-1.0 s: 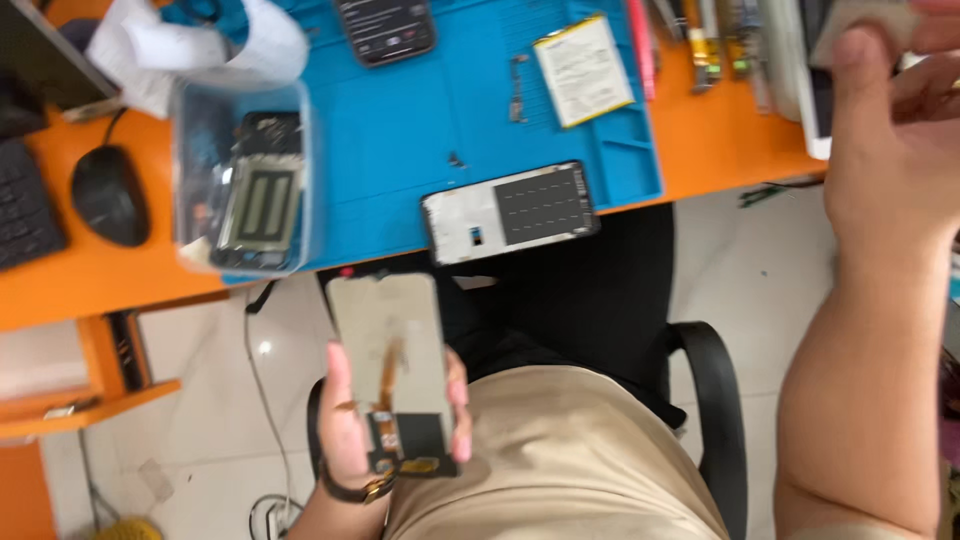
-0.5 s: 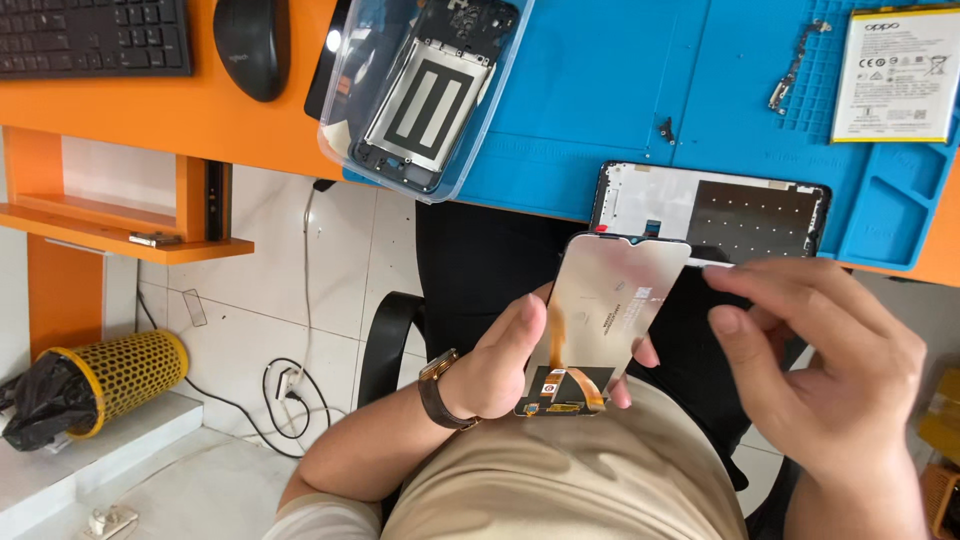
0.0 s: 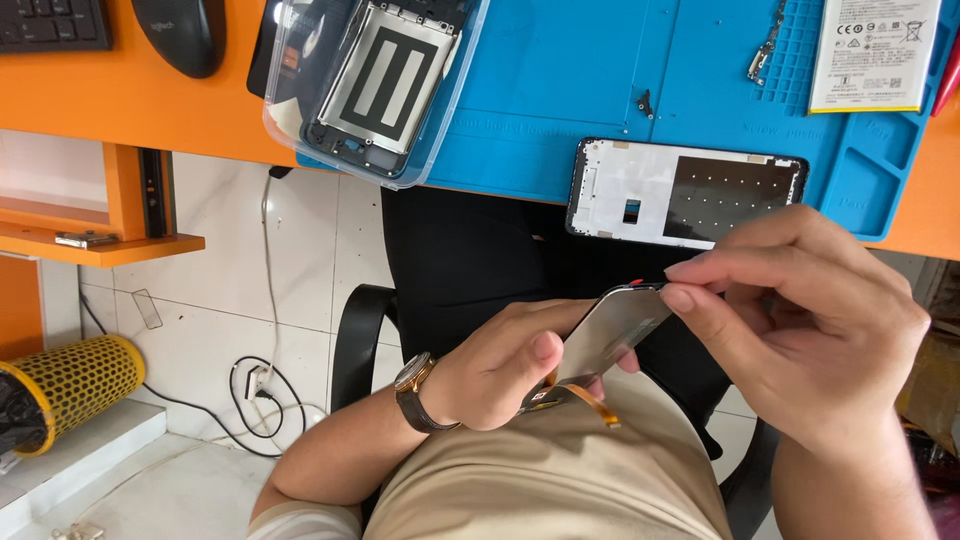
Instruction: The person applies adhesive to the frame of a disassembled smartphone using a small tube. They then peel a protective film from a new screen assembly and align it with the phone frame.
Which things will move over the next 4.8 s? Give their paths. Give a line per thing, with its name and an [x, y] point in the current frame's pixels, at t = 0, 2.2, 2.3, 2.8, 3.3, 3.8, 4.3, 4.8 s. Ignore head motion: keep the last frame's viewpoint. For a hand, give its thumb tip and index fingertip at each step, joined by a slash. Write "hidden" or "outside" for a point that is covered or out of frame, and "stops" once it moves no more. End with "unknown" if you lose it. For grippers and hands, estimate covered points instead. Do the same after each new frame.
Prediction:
phone screen assembly with orange flex cable: [603, 339] [559, 310] [548, 302] [550, 306] [740, 343] [771, 435] [785, 455] [763, 454]
black and silver phone frame: [687, 195] [687, 195] [687, 195] [687, 195] [687, 195] [701, 214] [724, 258] [718, 266]
left hand: [548, 344]/[630, 370] [490, 282]/[610, 301] [475, 278]/[603, 289] [480, 304]/[545, 363] [525, 259]/[583, 252] [500, 261]/[602, 257] [534, 285]/[625, 340] [650, 201]/[763, 262]
right hand: [661, 285]/[684, 276] [756, 373]/[686, 361] [651, 386]/[617, 376] [646, 377]/[533, 317] [785, 401]/[656, 339] [818, 524]/[688, 339] [844, 538]/[700, 362] outside/[726, 417]

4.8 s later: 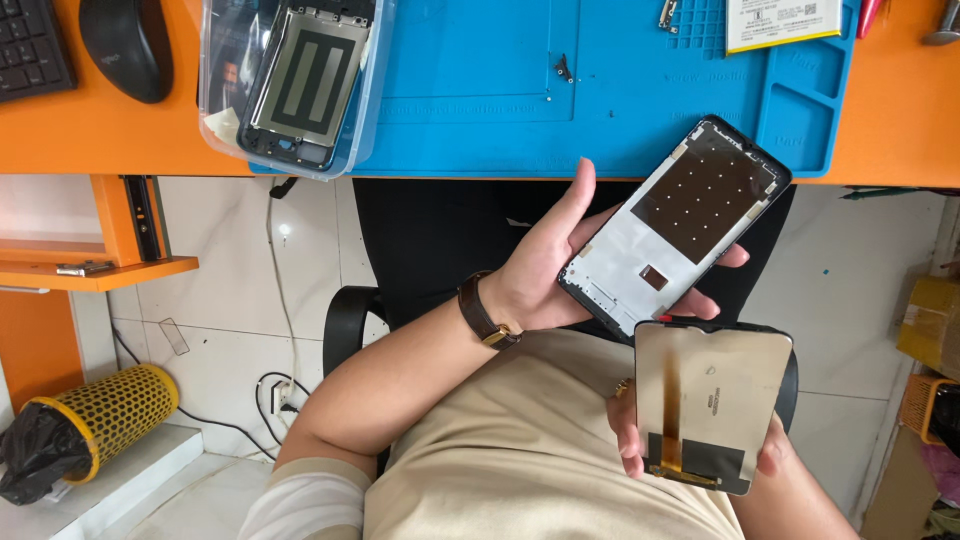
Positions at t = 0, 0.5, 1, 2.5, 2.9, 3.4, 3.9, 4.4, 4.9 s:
phone screen assembly with orange flex cable: [705, 407] [866, 335] [751, 331] [625, 271] [621, 270] [584, 272] [600, 293] [634, 402] [638, 426]
black and silver phone frame: [675, 228] [632, 222] [627, 251] [607, 268] [605, 267] [578, 271] [598, 291] [631, 392] [636, 417]
left hand: [589, 169]/[713, 218] [572, 255]/[655, 191] [584, 344]/[621, 208] [604, 356]/[624, 234] [599, 354]/[629, 237] [527, 312]/[624, 220] [541, 329]/[621, 285] [554, 445]/[647, 410] [557, 466]/[664, 444]
right hand: [815, 486]/[671, 374] [831, 438]/[796, 293] [690, 418]/[735, 305] [603, 372]/[632, 261] [599, 372]/[633, 259] [599, 368]/[673, 243] [632, 392]/[692, 237] [657, 406]/[715, 308] [664, 431]/[712, 349]

